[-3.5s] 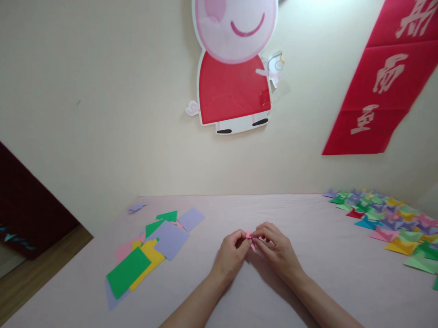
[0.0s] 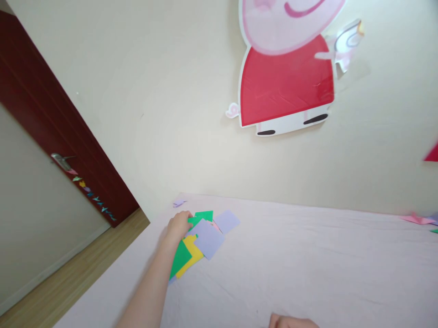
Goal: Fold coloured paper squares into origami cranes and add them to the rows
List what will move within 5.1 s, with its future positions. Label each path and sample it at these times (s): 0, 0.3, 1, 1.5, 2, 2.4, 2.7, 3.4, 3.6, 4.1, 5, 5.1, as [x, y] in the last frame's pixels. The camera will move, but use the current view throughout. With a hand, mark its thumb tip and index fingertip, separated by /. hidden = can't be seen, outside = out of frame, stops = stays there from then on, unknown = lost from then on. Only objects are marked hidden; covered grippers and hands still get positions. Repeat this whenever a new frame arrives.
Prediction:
green paper square: [193, 221] [194, 198] [207, 201] [212, 220] stops
lavender paper square: [208, 238] [208, 238] [208, 238] [212, 243] [230, 253] [342, 315] [334, 319] [327, 304] [327, 301] [328, 305] stops
left hand: [195, 220]/[192, 217] [189, 203]/[189, 205] [202, 208]/[205, 207] [206, 240]/[197, 235] [224, 243]/[213, 251] [317, 294]/[337, 301] outside [309, 327]/[321, 303] [313, 327]/[323, 317] outside/[331, 313] outside/[333, 320] outside/[334, 320]

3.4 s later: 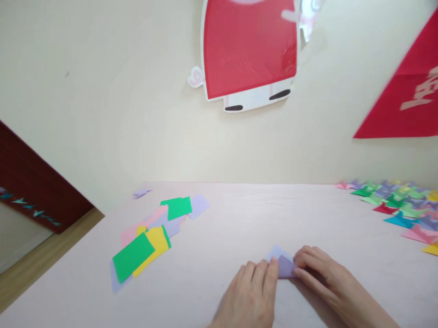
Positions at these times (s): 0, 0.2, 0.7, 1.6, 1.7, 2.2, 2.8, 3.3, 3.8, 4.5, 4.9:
lavender paper square: [281, 264] [281, 262] [282, 265] [284, 266] [284, 267] [286, 265] [284, 268] [285, 270] [284, 283] [280, 265] [282, 265]
left hand: [267, 288]/[277, 265] [270, 287]/[278, 276] [283, 298]/[283, 271] [290, 306]/[285, 276] [291, 306]/[286, 276] [289, 307]/[284, 278] [277, 307]/[270, 285] [258, 304]/[267, 266] outside/[277, 266] [282, 324]/[279, 270] [288, 320]/[277, 268]
right hand: [294, 269]/[297, 281] [291, 261]/[297, 273] [295, 264]/[302, 277] [295, 260]/[298, 272] [295, 260]/[298, 271] [289, 269]/[284, 259] [313, 272]/[302, 252] [298, 279]/[287, 257] [301, 274]/[291, 286] [297, 265]/[292, 263] [297, 262]/[282, 260]

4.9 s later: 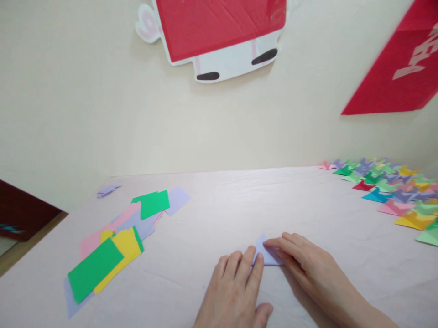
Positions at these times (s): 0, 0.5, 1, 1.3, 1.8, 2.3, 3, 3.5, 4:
left hand: [271, 309]/[261, 257] [272, 307]/[268, 260] [273, 308]/[267, 259] [273, 307]/[267, 260] [273, 304]/[263, 264] [254, 297]/[243, 265] [252, 261]/[263, 267] [251, 288]/[257, 277] [262, 299]/[269, 274]
right hand: [281, 250]/[266, 249] [281, 249]/[266, 245] [279, 249]/[266, 244] [281, 248]/[267, 244] [272, 257]/[266, 244] [303, 257]/[286, 235] [289, 279]/[274, 268] [279, 259]/[278, 267] [262, 241]/[263, 245]

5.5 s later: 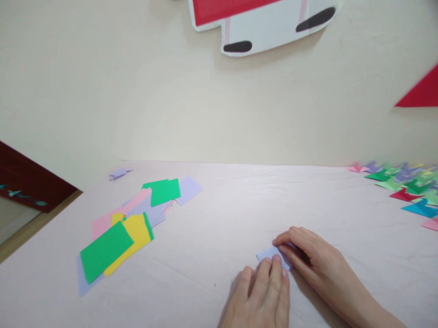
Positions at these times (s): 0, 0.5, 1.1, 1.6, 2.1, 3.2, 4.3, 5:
lavender paper square: [273, 258] [276, 253] [273, 257] [268, 267] [277, 280] [278, 264] [271, 269] [272, 269]
left hand: [277, 296]/[283, 272] [283, 298]/[282, 274] outside/[261, 282] [258, 293]/[262, 248] [266, 303]/[279, 262] [274, 287]/[277, 256] [274, 300]/[276, 288] [274, 299]/[276, 282]
right hand: [283, 245]/[277, 250] [283, 251]/[276, 249] [310, 249]/[298, 222] [301, 276]/[278, 241] [298, 260]/[294, 280] [290, 257]/[294, 267] [284, 257]/[278, 263] [284, 256]/[279, 264]

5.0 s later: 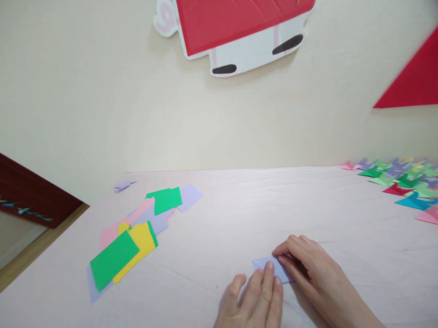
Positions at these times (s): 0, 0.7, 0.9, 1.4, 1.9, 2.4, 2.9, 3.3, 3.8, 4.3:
lavender paper square: [272, 270] [277, 266] [277, 267] [279, 270] [277, 272] [274, 276] [280, 278] [280, 266] [248, 239] [257, 241]
left hand: [276, 299]/[276, 282] [273, 297]/[274, 282] [278, 302]/[272, 281] [264, 325]/[245, 279] [255, 289]/[261, 260] [255, 295]/[274, 281] [260, 292]/[272, 295] [287, 276]/[271, 260] [246, 227]/[238, 213] [270, 253]/[250, 215]
right hand: [282, 256]/[278, 263] [281, 268]/[275, 260] [286, 272]/[274, 254] [309, 268]/[288, 245] [292, 286]/[280, 253] [298, 287]/[290, 294] [302, 293]/[291, 298] [293, 268]/[285, 266] [266, 241]/[257, 234] [273, 238]/[265, 238]

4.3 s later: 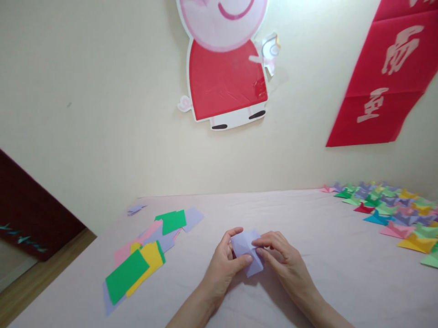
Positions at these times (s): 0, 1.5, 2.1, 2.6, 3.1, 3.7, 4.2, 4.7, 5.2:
lavender paper square: [247, 251] [248, 258] [245, 251] [246, 266] [245, 252] [248, 255] [246, 255] [250, 240] [254, 244]
left hand: [254, 256]/[242, 231] [253, 255]/[249, 247] [246, 252]/[246, 249] [245, 250]/[246, 250] [239, 242]/[240, 243] [246, 251]/[249, 254] [244, 250]/[246, 250] [247, 249]/[247, 259] [245, 250]/[249, 257]
right hand: [259, 248]/[254, 249] [258, 248]/[258, 256] [256, 251]/[252, 252] [253, 257]/[252, 255] [256, 259]/[250, 251] [257, 251]/[256, 251] [256, 251]/[260, 257] [255, 259]/[254, 262] [260, 253]/[252, 245]

